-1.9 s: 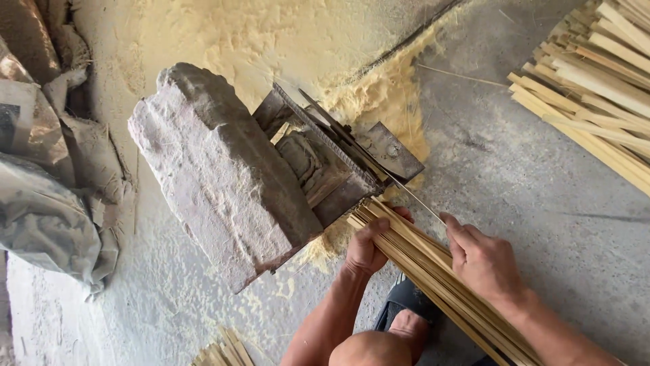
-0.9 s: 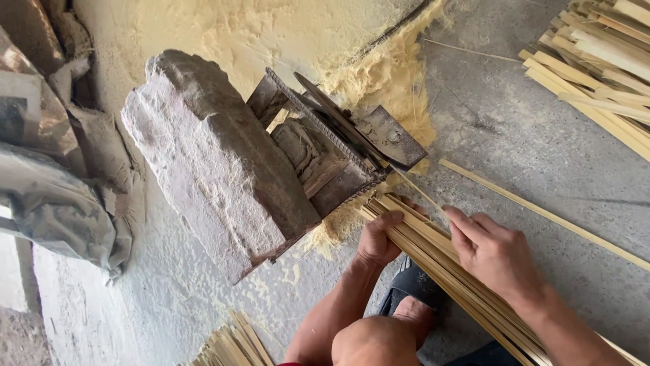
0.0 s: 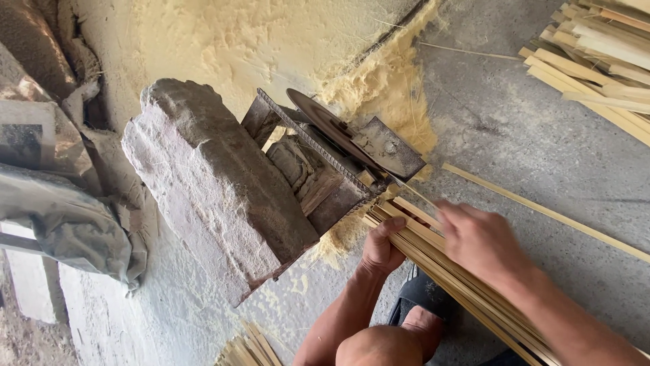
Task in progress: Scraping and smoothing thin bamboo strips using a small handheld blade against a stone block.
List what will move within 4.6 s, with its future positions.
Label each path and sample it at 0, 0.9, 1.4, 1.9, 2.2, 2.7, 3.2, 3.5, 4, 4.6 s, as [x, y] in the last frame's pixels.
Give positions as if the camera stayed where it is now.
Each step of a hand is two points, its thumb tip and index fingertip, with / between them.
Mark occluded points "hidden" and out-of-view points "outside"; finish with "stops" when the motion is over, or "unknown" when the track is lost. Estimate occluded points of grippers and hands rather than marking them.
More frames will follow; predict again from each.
bundle of bamboo strips: [459, 283] [452, 279] [462, 287] [458, 277] [470, 283] [460, 286] [468, 284] [458, 285] [467, 282] [474, 291]
thin bamboo strip: [472, 234] [582, 231] stops
thin bamboo strip: hidden [485, 240] [573, 256] stops
thin bamboo strip: hidden hidden [488, 268] [477, 244] [523, 261] [559, 285] [559, 285] [559, 285] [559, 285] hidden
thin bamboo strip: hidden hidden hidden hidden hidden [477, 252] [553, 258] stops
thin bamboo strip: hidden hidden hidden hidden hidden hidden hidden [479, 255] [536, 270] hidden
left hand: [399, 222]/[410, 210] [403, 225]/[403, 210] [406, 221]/[415, 210] [407, 217]/[413, 208] [408, 216]/[414, 210] [412, 223]/[408, 209] [414, 213]/[419, 207] [413, 220]/[406, 204] [413, 220]/[415, 201] [407, 220]/[417, 211]
right hand: [442, 219]/[437, 207] [432, 215]/[432, 206] [460, 248]/[462, 238] [426, 215]/[423, 196] [472, 238]/[472, 217] [436, 222]/[433, 208] [467, 250]/[467, 237] [439, 225]/[436, 209] [470, 252]/[471, 233] [473, 246]/[466, 226]

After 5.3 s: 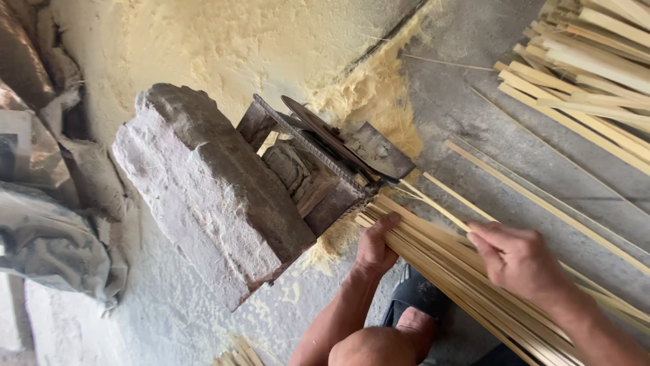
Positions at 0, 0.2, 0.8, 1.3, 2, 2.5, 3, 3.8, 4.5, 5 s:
bundle of bamboo strips: [462, 283] [471, 288] [484, 290] [462, 291] [447, 272] [450, 283] [446, 276] [452, 289] [451, 280] [461, 280]
thin bamboo strip: [498, 247] [513, 248] outside hidden hidden hidden hidden hidden hidden hidden
left hand: [395, 219]/[401, 208] [395, 219]/[403, 210] [393, 218]/[397, 209] [388, 229]/[389, 209] [392, 218]/[395, 212] [392, 223]/[392, 210] [394, 217]/[399, 210] [383, 226]/[385, 216] [391, 216]/[398, 215] [398, 214]/[402, 212]
right hand: [470, 238]/[464, 225] [490, 245]/[482, 235] [430, 103]/[441, 59] [459, 243]/[454, 228] [423, 217]/[418, 200] [446, 232]/[443, 219] [423, 216]/[417, 201] [447, 235]/[443, 221] [428, 219]/[423, 203] [458, 240]/[457, 222]

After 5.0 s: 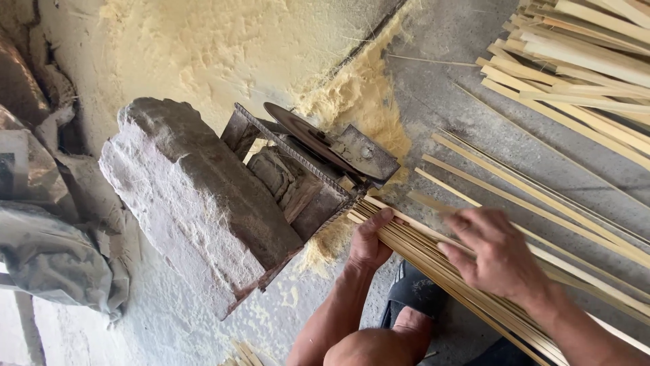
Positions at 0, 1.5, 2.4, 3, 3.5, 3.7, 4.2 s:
bundle of bamboo strips: [452, 277] [439, 281] [441, 280] [442, 279] [445, 275] [436, 268] [453, 279]
left hand: [387, 213]/[392, 211] [382, 226]/[378, 209] [384, 221]/[382, 209] [386, 217]/[389, 209] [389, 215]/[391, 204] [387, 215]/[388, 207] [390, 214]/[391, 210]
right hand: [447, 237]/[445, 219] [420, 221]/[415, 207] [438, 233]/[435, 216] [417, 216]/[412, 204] [431, 225]/[427, 211] [413, 213]/[409, 202] [454, 231]/[451, 210]

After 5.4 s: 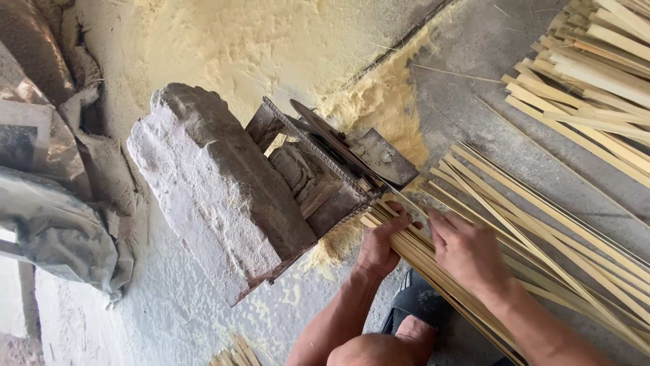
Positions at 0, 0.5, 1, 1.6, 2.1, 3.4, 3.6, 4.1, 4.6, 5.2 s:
left hand: [405, 219]/[400, 208] [406, 217]/[406, 210] [387, 232]/[387, 213] [398, 220]/[399, 210] [402, 218]/[404, 209] [404, 221]/[405, 211] [403, 215]/[403, 207] [407, 217]/[410, 212] [404, 219]/[405, 213] [402, 225]/[395, 207]
right hand: [434, 225]/[431, 213] [459, 246]/[461, 225] [448, 231]/[445, 216] [453, 246]/[455, 226] [451, 245]/[446, 232] [427, 222]/[424, 205] [428, 222]/[425, 208] [455, 233]/[449, 219] [456, 233]/[450, 217] [431, 226]/[428, 211]

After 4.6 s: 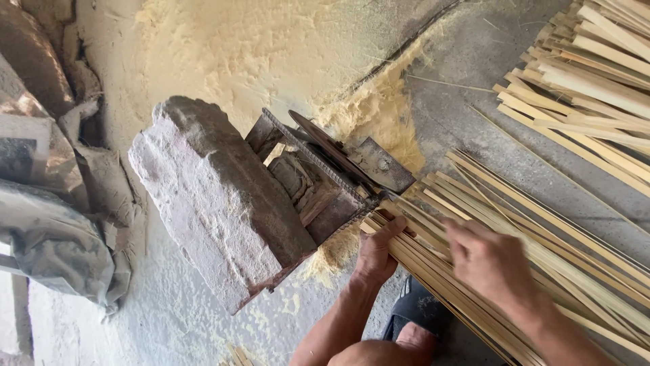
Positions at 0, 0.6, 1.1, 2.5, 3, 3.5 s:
bundle of bamboo strips: [457, 290] [443, 288] [452, 288] [444, 282] stops
right hand: [452, 236]/[446, 220] [428, 229]/[424, 214] [454, 253]/[452, 236] [433, 236]/[432, 220] [452, 250]/[456, 227] [422, 228]/[419, 212]

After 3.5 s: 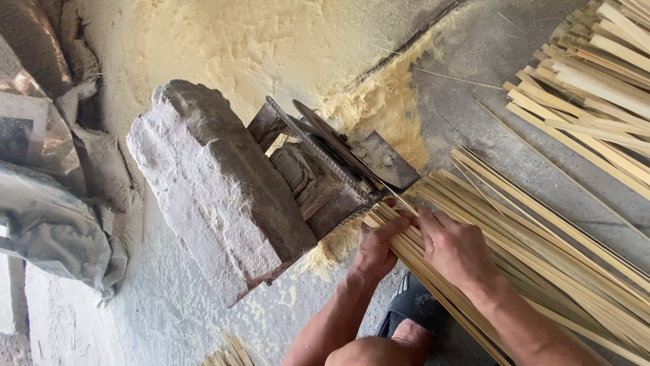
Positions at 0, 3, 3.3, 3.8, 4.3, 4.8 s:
bundle of bamboo strips: [447, 285] [405, 245] [425, 259] [434, 275] [451, 280] [447, 278]
right hand: [425, 226]/[422, 209] [434, 208]/[436, 200] [467, 233]/[473, 218] [435, 223]/[432, 213] [453, 248]/[456, 228] [419, 216]/[419, 201]

